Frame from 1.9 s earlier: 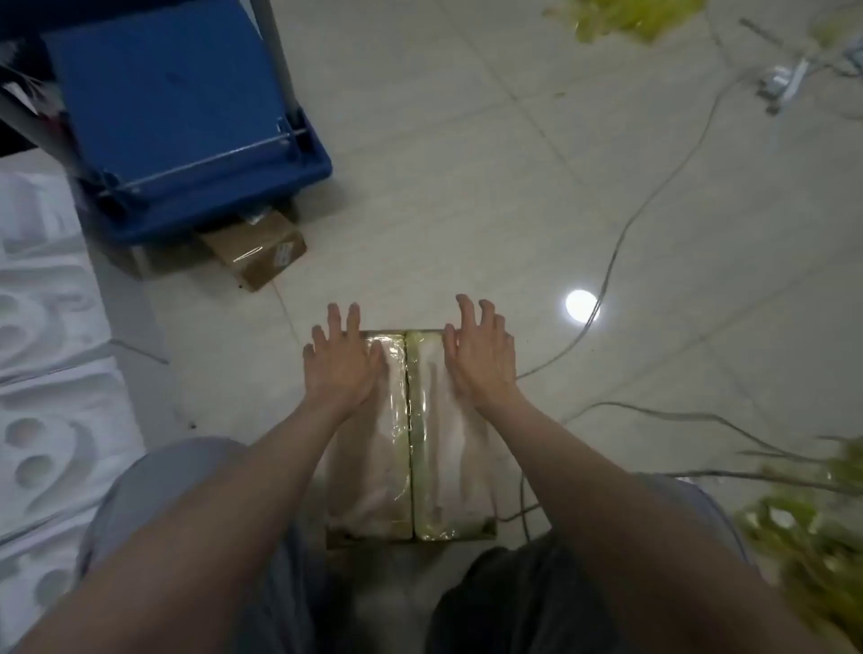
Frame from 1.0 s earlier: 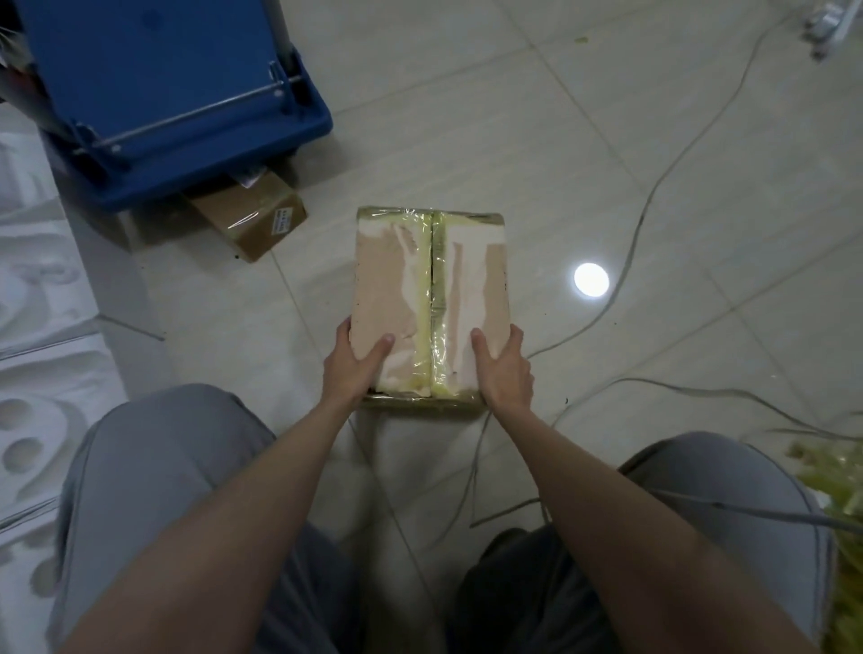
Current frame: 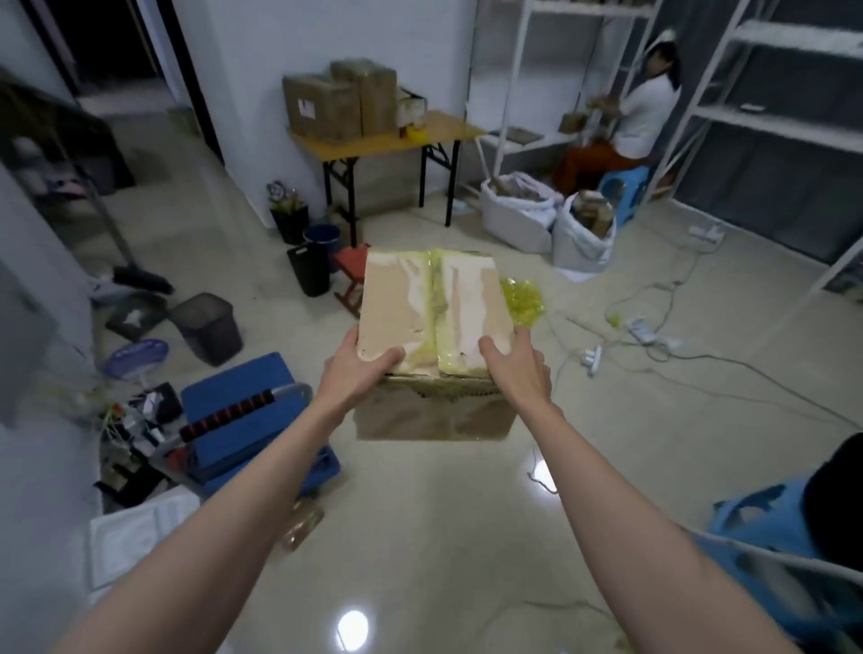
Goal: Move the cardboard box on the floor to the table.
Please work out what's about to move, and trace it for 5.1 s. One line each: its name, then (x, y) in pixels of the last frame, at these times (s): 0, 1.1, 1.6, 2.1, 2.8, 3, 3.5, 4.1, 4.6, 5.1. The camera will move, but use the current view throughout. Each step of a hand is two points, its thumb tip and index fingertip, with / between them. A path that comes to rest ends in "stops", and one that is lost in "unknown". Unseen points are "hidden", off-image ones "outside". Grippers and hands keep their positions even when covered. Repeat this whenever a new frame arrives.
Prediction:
worn cardboard box with yellowish tape: (434, 340) (458, 194) (446, 126) (471, 99) (451, 80) (443, 69) (448, 70) (466, 70) (469, 75) (464, 89)
left hand: (401, 344)/(373, 318) (433, 177)/(397, 157) (423, 102)/(401, 85) (457, 76)/(436, 63) (443, 60)/(426, 53) (432, 51)/(420, 41) (437, 52)/(425, 43) (456, 56)/(444, 49) (460, 61)/(451, 55) (458, 72)/(449, 71)
right hand: (486, 336)/(509, 330) (502, 176)/(534, 170) (474, 101)/(498, 109) (495, 76)/(514, 80) (471, 61)/(485, 63) (461, 50)/(474, 52) (462, 52)/(475, 56) (477, 53)/(489, 57) (480, 59)/(490, 62) (475, 74)/(484, 78)

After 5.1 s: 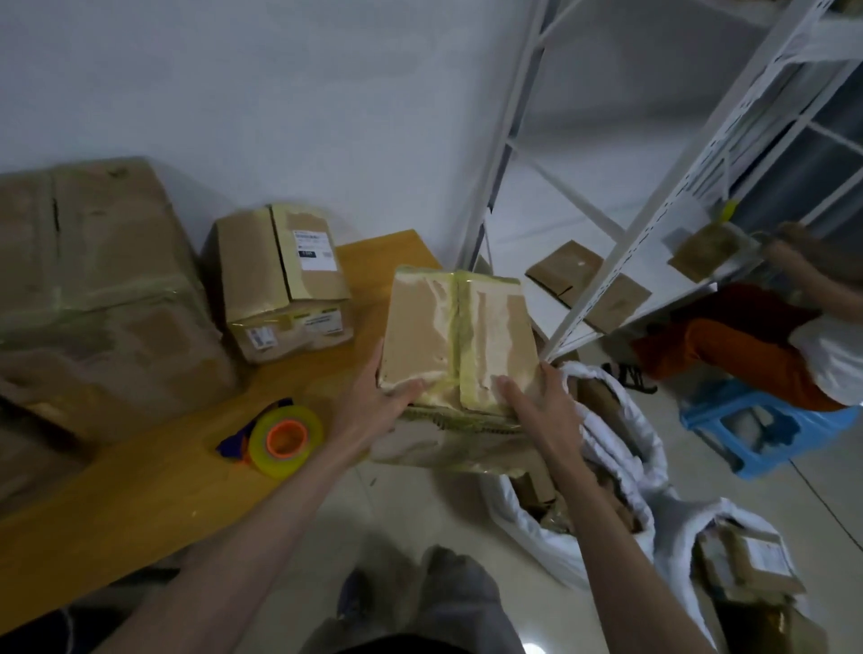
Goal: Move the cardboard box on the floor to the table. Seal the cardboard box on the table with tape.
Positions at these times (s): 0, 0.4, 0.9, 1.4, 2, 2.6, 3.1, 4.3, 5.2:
worn cardboard box with yellowish tape: (456, 367) (449, 338) (440, 335) stops
blue and orange tape dispenser with yellow roll: (278, 438) (278, 438) (278, 438) (278, 438) (278, 438) (278, 438) (276, 445) (395, 316) (461, 254)
left hand: (427, 376)/(394, 330) (428, 352)/(389, 322) (447, 365)/(397, 345) (451, 369)/(399, 344) (358, 376)/(325, 357) (245, 434)/(211, 417) (222, 450)/(198, 431) (352, 284)/(358, 287) (430, 221)/(424, 227)
right hand: (503, 372)/(539, 359) (489, 336)/(510, 324) (482, 343)/(494, 324) (483, 340)/(496, 319) (424, 335)/(414, 311) (298, 402)/(286, 381) (296, 420)/(271, 399) (403, 343)/(419, 309) (460, 257)/(479, 248)

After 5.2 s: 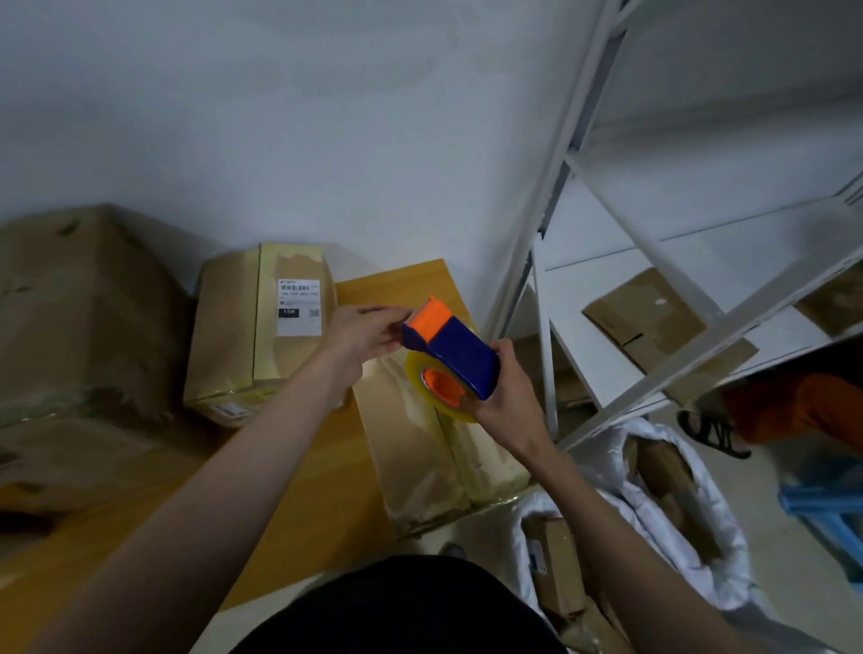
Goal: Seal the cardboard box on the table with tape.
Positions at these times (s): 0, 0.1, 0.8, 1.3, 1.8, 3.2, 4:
blue and orange tape dispenser with yellow roll: (449, 361) (445, 358) (439, 357) (440, 355) (424, 358) (420, 364) (446, 405)
left hand: (410, 312)/(406, 315) (409, 311)/(402, 315) (393, 313)/(399, 306) (409, 312)/(397, 299) (403, 327)/(393, 314) (415, 337)/(411, 337) (414, 334)/(413, 330)
right hand: (437, 381)/(476, 356) (432, 377)/(473, 353) (426, 367)/(465, 348) (429, 383)/(463, 347) (412, 387)/(442, 349) (405, 396)/(441, 364) (433, 436)/(467, 393)

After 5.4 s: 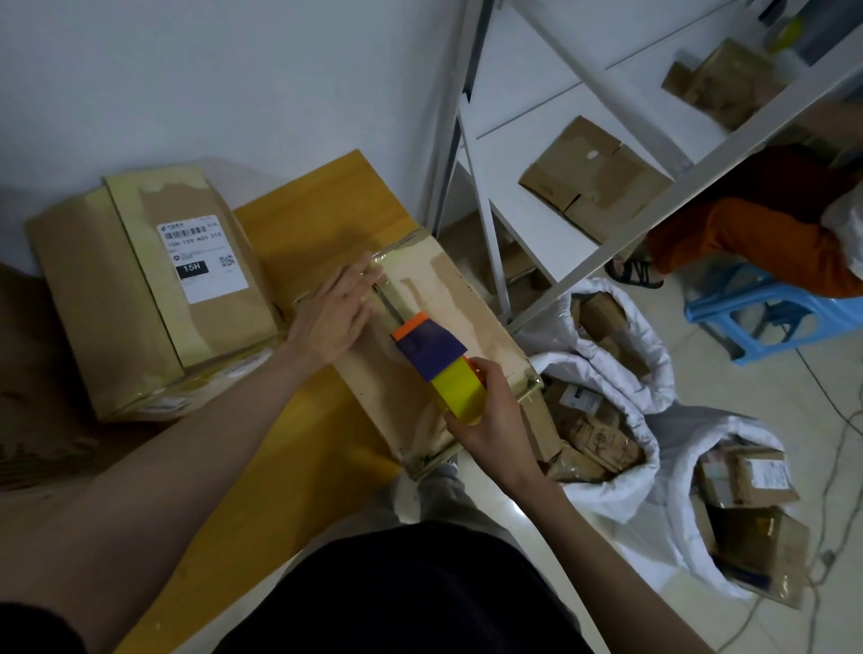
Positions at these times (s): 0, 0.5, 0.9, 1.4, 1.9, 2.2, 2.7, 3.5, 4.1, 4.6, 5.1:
worn cardboard box with yellowish tape: (415, 353) (423, 350) (453, 357) (426, 401) (501, 360) (494, 354) (431, 389) (422, 401) (440, 400) (441, 403) (450, 410)
blue and orange tape dispenser with yellow roll: (440, 363) (454, 352) (483, 339) (443, 345) (462, 320) (467, 324) (431, 330) (451, 324) (448, 329) (438, 337) (441, 334)
left hand: (368, 297)/(375, 265) (340, 280)/(340, 299) (343, 361)/(341, 381) (304, 447)/(316, 464) (376, 396)/(344, 368) (393, 380)/(361, 338) (313, 418)/(285, 365) (301, 433)/(267, 372) (369, 414)/(320, 390) (394, 408)/(346, 380) (375, 416)/(327, 383)
right hand: (443, 413)/(466, 362) (467, 397)/(480, 345) (514, 365)/(508, 321) (464, 340)/(462, 307) (490, 310)/(477, 273) (496, 316)/(481, 279) (450, 328)/(445, 286) (470, 324)/(468, 280) (465, 325)/(464, 289) (465, 337)/(459, 295) (467, 337)/(467, 304)

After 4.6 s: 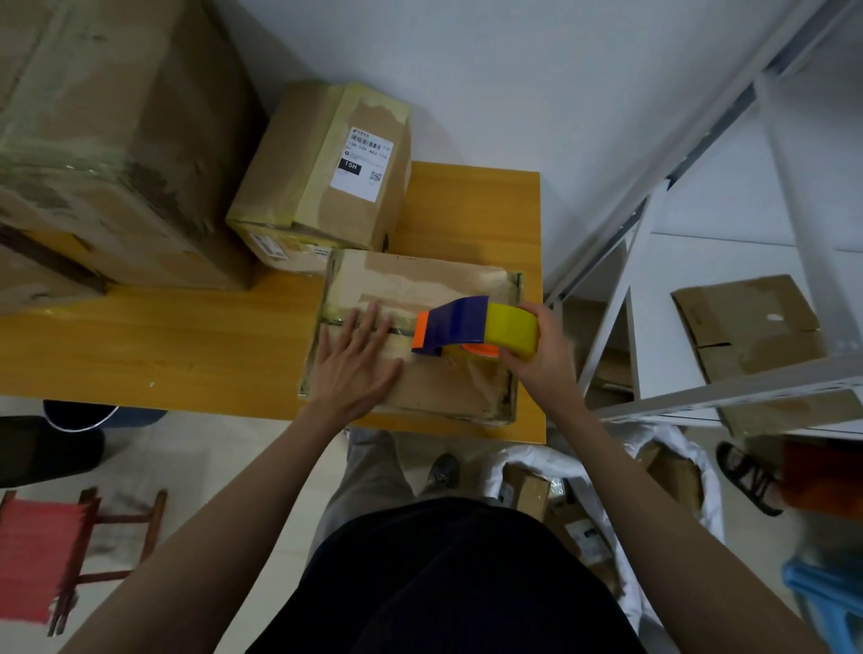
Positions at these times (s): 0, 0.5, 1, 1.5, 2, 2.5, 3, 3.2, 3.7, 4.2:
blue and orange tape dispenser with yellow roll: (475, 329) (478, 326) (555, 327) (594, 340) (589, 340) (586, 343) (560, 354) (569, 355) (566, 362) (570, 388)
left hand: (399, 357)/(383, 310) (380, 350)/(368, 300) (383, 352)/(368, 299) (389, 354)/(377, 301) (425, 360)/(404, 308) (522, 387)/(506, 322) (493, 373)/(500, 315) (496, 367)/(498, 314) (498, 365)/(499, 312) (499, 373)/(497, 311)
right hand: (497, 347)/(518, 309) (498, 346)/(517, 316) (573, 351)/(601, 316) (625, 362)/(644, 324) (617, 363)/(631, 325) (607, 364)/(631, 329) (577, 378)/(604, 345) (585, 381)/(617, 348) (590, 386)/(598, 344) (602, 418)/(594, 372)

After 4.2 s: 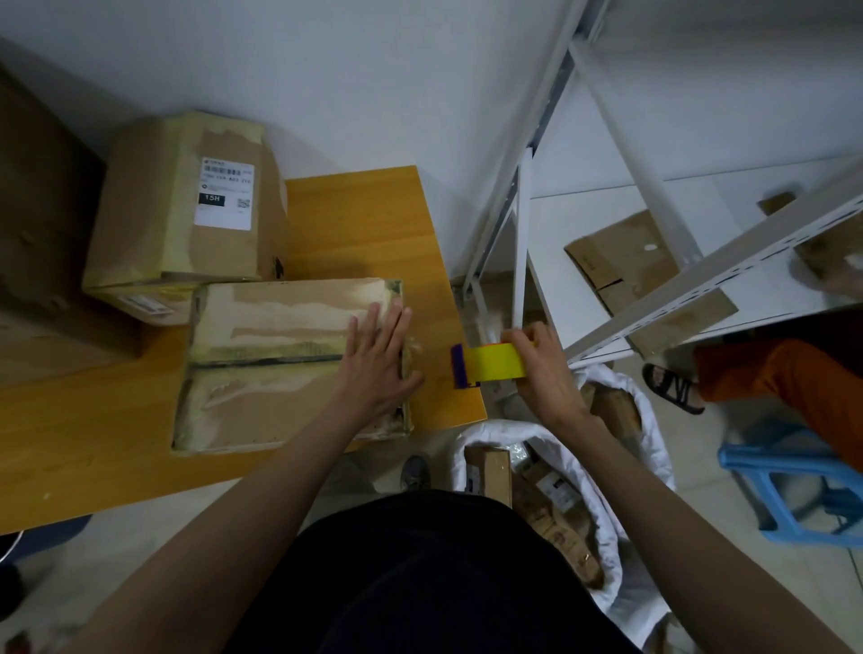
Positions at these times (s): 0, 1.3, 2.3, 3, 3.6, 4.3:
blue and orange tape dispenser with yellow roll: (488, 363) (361, 301) (363, 300) (362, 301) (366, 297) (376, 291)
left hand: (420, 368)/(403, 310) (283, 386)/(278, 367) (282, 396)/(272, 365) (284, 388)/(273, 382) (283, 439)/(273, 373) (286, 423)/(266, 361)
right hand: (523, 381)/(504, 341) (391, 320)/(396, 286) (391, 315)/(397, 283) (392, 319)/(397, 285) (395, 317)/(398, 284) (405, 319)/(411, 285)

